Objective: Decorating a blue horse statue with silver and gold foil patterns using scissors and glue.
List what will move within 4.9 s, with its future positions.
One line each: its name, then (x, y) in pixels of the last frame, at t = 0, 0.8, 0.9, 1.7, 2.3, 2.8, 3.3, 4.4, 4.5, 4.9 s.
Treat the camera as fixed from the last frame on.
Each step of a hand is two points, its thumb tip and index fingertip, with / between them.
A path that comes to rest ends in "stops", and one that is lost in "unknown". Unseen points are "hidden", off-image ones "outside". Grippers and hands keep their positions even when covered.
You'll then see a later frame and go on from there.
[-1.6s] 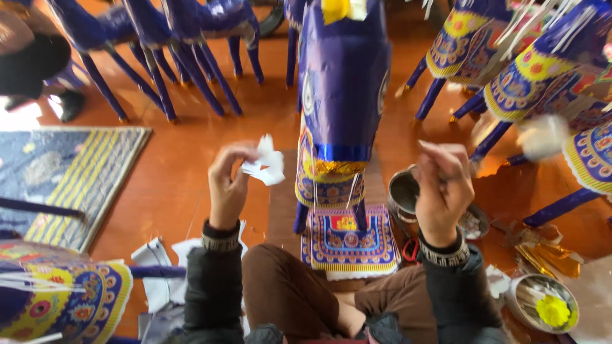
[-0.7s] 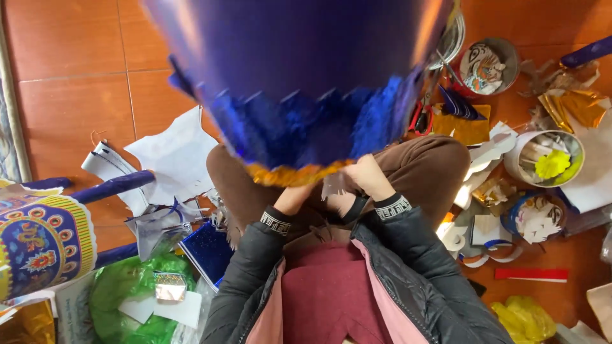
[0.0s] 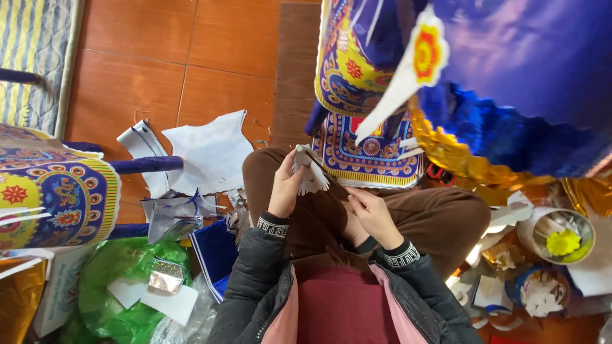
silver foil cutout with jagged edges: (311, 169) (294, 157) (296, 158) (274, 152) (256, 145) (273, 149) (265, 145) stops
thin glue brush: (327, 173) (328, 173) (316, 169) (310, 176) (313, 180) (278, 174) (287, 184) hidden hidden (309, 177)
left hand: (300, 168)/(296, 149) (285, 156)/(279, 141) (287, 156)/(283, 142) (263, 155)/(254, 141) (248, 147)/(237, 132) (244, 150)/(255, 140) (242, 147)/(246, 137) (250, 149)/(249, 142) stops
right hand: (350, 199)/(344, 190) (350, 194)/(344, 182) (341, 190)/(335, 181) (334, 198)/(328, 187) (338, 202)/(331, 192) (310, 189)/(303, 180) (316, 199)/(307, 190) (322, 196)/(314, 187) (321, 193)/(313, 184) (325, 192)/(319, 182)

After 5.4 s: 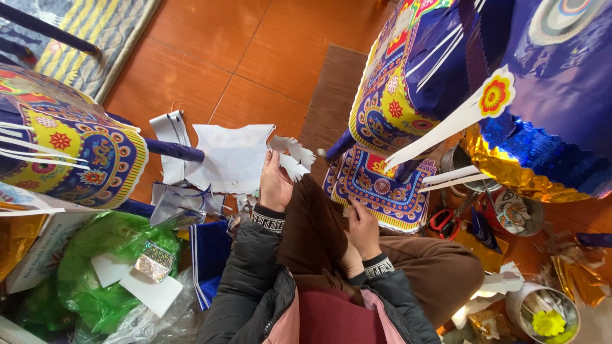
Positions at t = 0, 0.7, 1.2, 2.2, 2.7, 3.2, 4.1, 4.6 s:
silver foil cutout with jagged edges: (292, 158) (300, 165) (304, 172) (315, 181) (372, 223) (381, 240) (393, 215) (434, 232)
thin glue brush: (337, 178) (338, 172) (339, 174) (471, 179) (488, 181) stops
left hand: (274, 152)/(274, 145) (286, 155)/(284, 146) (296, 164)/(298, 151) (307, 172)/(312, 165) (373, 209)/(374, 210) (390, 223)/(399, 229) (396, 223)/(397, 209) (347, 171)/(366, 139)
right hand: (349, 208)/(347, 197) (351, 202)/(348, 192) (354, 204)/(351, 195) (442, 195)/(452, 182) (386, 213)/(375, 199) (398, 220)/(398, 222) (407, 211)/(404, 204) (460, 225)/(456, 226)

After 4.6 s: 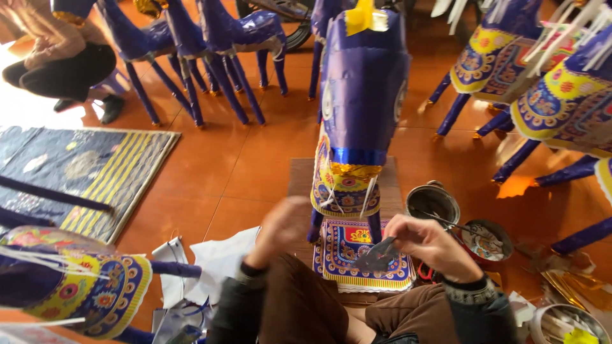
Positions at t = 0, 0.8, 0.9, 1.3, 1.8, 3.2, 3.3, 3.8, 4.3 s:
silver foil cutout with jagged edges: (376, 256) (392, 107) (387, 104) (386, 102) (380, 101) (373, 100) stops
left hand: (304, 230)/(310, 202) (277, 89)/(274, 66) (326, 121)/(333, 102) (367, 182)/(386, 138) (371, 197)/(387, 142) (350, 121)/(353, 88) (344, 117)/(348, 82) (357, 124)/(367, 78) (333, 184)/(354, 129)
right hand: (389, 243)/(387, 245) (397, 64)/(404, 74) (395, 64)/(400, 70) (388, 64)/(395, 69) (386, 61)/(400, 62) (397, 126)/(394, 111) (411, 109)/(404, 91) (425, 85)/(406, 38) (423, 192)/(395, 128)

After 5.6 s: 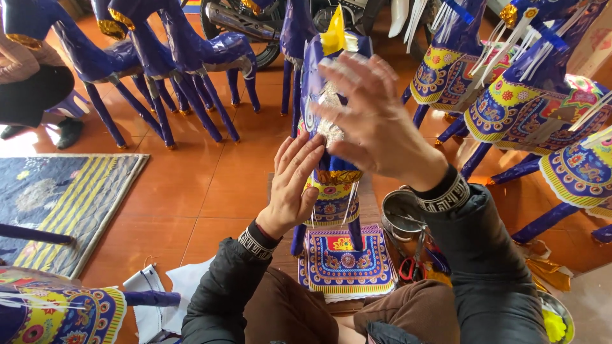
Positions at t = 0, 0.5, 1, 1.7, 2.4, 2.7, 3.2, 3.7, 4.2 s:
left hand: (319, 187)/(324, 148) (305, 177)/(313, 154) (306, 191)/(317, 159) (255, 214)/(257, 197) (316, 202)/(320, 160) (323, 204)/(327, 156) (317, 202)/(324, 151) (317, 211)/(322, 163) (318, 200)/(326, 200)
right hand: (332, 149)/(309, 107) (373, 124)/(340, 124) (451, 153)/(432, 139) (385, 229)/(380, 226) (389, 186)/(373, 149) (394, 197)/(376, 151) (412, 196)/(379, 148) (403, 214)/(372, 163) (354, 199)/(348, 203)

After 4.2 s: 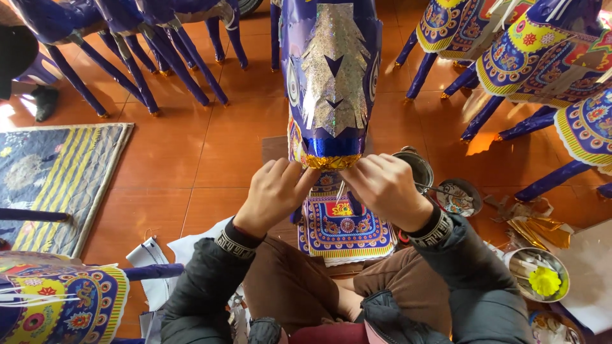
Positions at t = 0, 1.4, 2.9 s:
left hand: (307, 166)/(314, 166) (313, 170)/(320, 170) (338, 162)/(336, 171)
right hand: (345, 164)/(338, 169) (354, 182)/(346, 166) (354, 169)/(345, 155)

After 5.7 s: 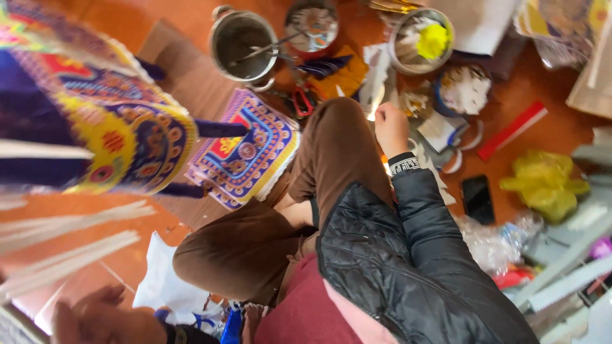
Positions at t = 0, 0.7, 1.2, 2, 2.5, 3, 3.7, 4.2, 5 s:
left hand: (95, 302)/(117, 304) (68, 279)/(14, 282) (9, 271)/(5, 286) outside/(27, 304) (1, 273)/(15, 291) outside outside outside outside
right hand: (378, 114)/(377, 114) (287, 133)/(291, 132) (281, 129)/(284, 127) (301, 142)/(293, 123) (301, 141)/(296, 123) (300, 118)/(288, 114) unknown

